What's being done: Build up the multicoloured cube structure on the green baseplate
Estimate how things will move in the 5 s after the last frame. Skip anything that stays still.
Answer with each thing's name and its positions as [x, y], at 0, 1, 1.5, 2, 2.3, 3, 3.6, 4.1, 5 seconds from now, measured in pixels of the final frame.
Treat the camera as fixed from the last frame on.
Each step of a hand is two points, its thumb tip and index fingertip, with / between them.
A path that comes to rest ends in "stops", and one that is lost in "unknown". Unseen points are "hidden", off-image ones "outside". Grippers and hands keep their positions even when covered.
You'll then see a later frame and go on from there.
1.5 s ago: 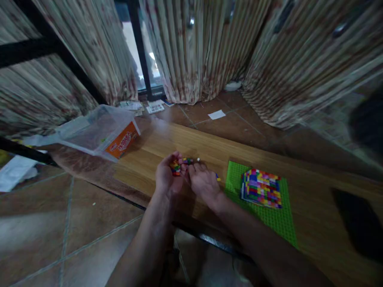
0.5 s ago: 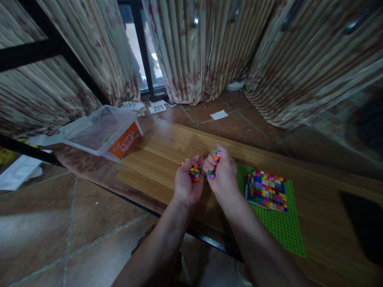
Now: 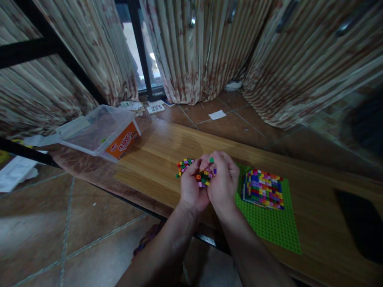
handful of multicoloured cubes: [203, 177] [192, 171] [183, 173] [164, 164] [167, 164] [172, 164] [175, 167] [179, 168] [201, 175]
left hand: [200, 160]/[204, 162] [185, 155]/[188, 156] [183, 156]/[188, 153] [160, 153]/[160, 146] [161, 153]/[161, 146] [167, 156]/[169, 146] [172, 156]/[175, 150] [176, 157]/[180, 153] [195, 159]/[201, 155]
right hand: [216, 152]/[208, 168] [177, 160]/[182, 171] [184, 143]/[186, 157] [190, 180]/[201, 170] [190, 173]/[193, 173] [192, 173]/[194, 175] [191, 173]/[195, 176] [202, 160]/[205, 172] [208, 150]/[208, 164]

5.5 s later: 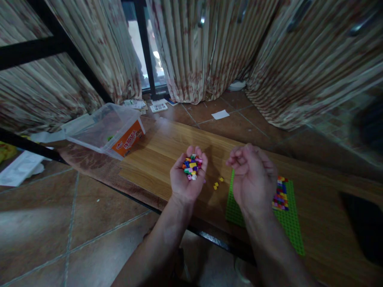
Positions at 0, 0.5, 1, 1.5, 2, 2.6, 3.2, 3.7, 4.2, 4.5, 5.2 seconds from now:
handful of multicoloured cubes: [192, 166] [176, 162] [192, 170] [174, 162] [189, 168] [219, 173] [232, 176] [233, 176] [232, 176] stops
small pink cube: [204, 181] [204, 181] [206, 179] [208, 177] [211, 174] [331, 176] [305, 186] [295, 182] [278, 178] [276, 177] [289, 177]
left hand: [186, 155]/[188, 149] [170, 151]/[172, 145] [191, 155]/[196, 152] [168, 151]/[170, 146] [185, 155]/[189, 151] [213, 158]/[220, 156] [227, 162]/[234, 159] stops
right hand: [249, 149]/[239, 160] [214, 183]/[211, 185] [198, 166]/[193, 163] [202, 180]/[205, 172] [210, 172]/[208, 171] [331, 183]/[340, 176] [309, 189]/[306, 184] [300, 184]/[294, 180] [284, 179]/[276, 179] [282, 180]/[275, 180] [294, 178]/[289, 178]

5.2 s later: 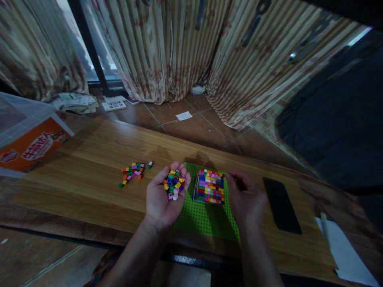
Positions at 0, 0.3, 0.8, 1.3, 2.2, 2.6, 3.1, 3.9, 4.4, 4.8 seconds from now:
handful of multicoloured cubes: [174, 184] [172, 185] [173, 185] [178, 186] [187, 191] [180, 187] [178, 187] [177, 186] [180, 188] [184, 190]
small pink cube: [226, 175] [219, 174] [216, 174] hidden hidden hidden hidden hidden hidden hidden
small yellow cube: hidden hidden hidden hidden [207, 183] [235, 174] [221, 175] [220, 175] hidden hidden
left hand: [170, 169]/[175, 166] [168, 169]/[174, 166] [169, 168]/[174, 165] [175, 169]/[181, 166] [183, 173]/[189, 169] [176, 171]/[180, 167] [174, 170]/[178, 166] [173, 170]/[179, 166] [176, 170]/[182, 167] [180, 171]/[188, 167]
right hand: [228, 175]/[226, 175] [220, 173]/[220, 171] [215, 173]/[217, 171] [226, 172]/[224, 171] [206, 187]/[203, 181] [238, 176]/[234, 172] [222, 179]/[221, 176] [219, 179]/[224, 176] [223, 178]/[228, 173] [200, 194]/[194, 186]

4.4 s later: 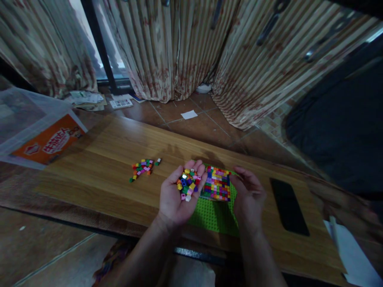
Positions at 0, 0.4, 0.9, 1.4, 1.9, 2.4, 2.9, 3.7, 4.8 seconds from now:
small red cube: hidden [201, 185] [199, 183] [238, 173] [235, 175] [228, 173] [230, 171] hidden hidden
right hand: [230, 176]/[235, 171] [208, 190]/[202, 182] [205, 189]/[197, 184] [240, 177]/[239, 171] [238, 176]/[236, 174] [228, 177]/[228, 175] [227, 176]/[232, 171] [238, 176]/[243, 170] [241, 176]/[237, 172]

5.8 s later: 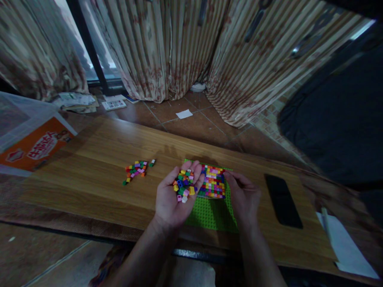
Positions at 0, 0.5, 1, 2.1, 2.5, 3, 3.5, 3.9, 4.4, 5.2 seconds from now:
handful of multicoloured cubes: [184, 185] [184, 185] [183, 185] [184, 186] [185, 186] [186, 190] [181, 190] [187, 192] stops
yellow two-stud brick: [191, 191] [192, 191] [192, 191] [197, 189] [214, 179] [206, 178] [199, 179] [199, 178] [193, 177] [193, 176]
left hand: [181, 168]/[187, 164] [180, 168]/[186, 164] [180, 169]/[187, 163] [182, 168]/[189, 164] [182, 169]/[189, 165] [185, 174]/[192, 172] [182, 172]/[187, 176] [190, 174]/[195, 179] [193, 174]/[194, 179] [195, 173]/[194, 182]
right hand: [225, 173]/[224, 172] [226, 173]/[224, 175] [224, 172]/[226, 172] [198, 193]/[192, 186] [216, 182]/[212, 175] [210, 182]/[210, 176] [204, 180]/[199, 177] [204, 178]/[203, 176] [200, 178]/[196, 175] [196, 179]/[194, 178]

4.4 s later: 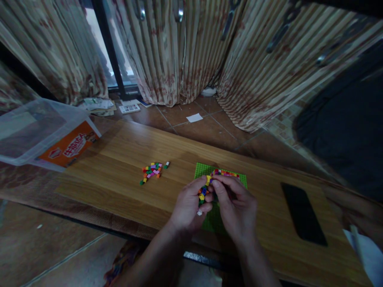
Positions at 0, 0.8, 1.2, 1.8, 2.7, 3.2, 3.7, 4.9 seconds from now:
yellow two-stud brick: [208, 180] [208, 179] [205, 178] [203, 177] [205, 177] [207, 179] [215, 185] hidden
left hand: [208, 177]/[210, 183] [212, 177]/[209, 186] [204, 177]/[209, 180] [200, 177]/[207, 179] [202, 177]/[208, 179] [206, 179]/[211, 181] [216, 183]/[217, 187] [212, 178]/[215, 186]
right hand: [216, 182]/[211, 179] [211, 183]/[209, 182] [239, 179]/[239, 176] [238, 182]/[239, 180] [237, 181]/[238, 181] [245, 181]/[245, 180] [219, 189]/[215, 183] [236, 181]/[235, 183]

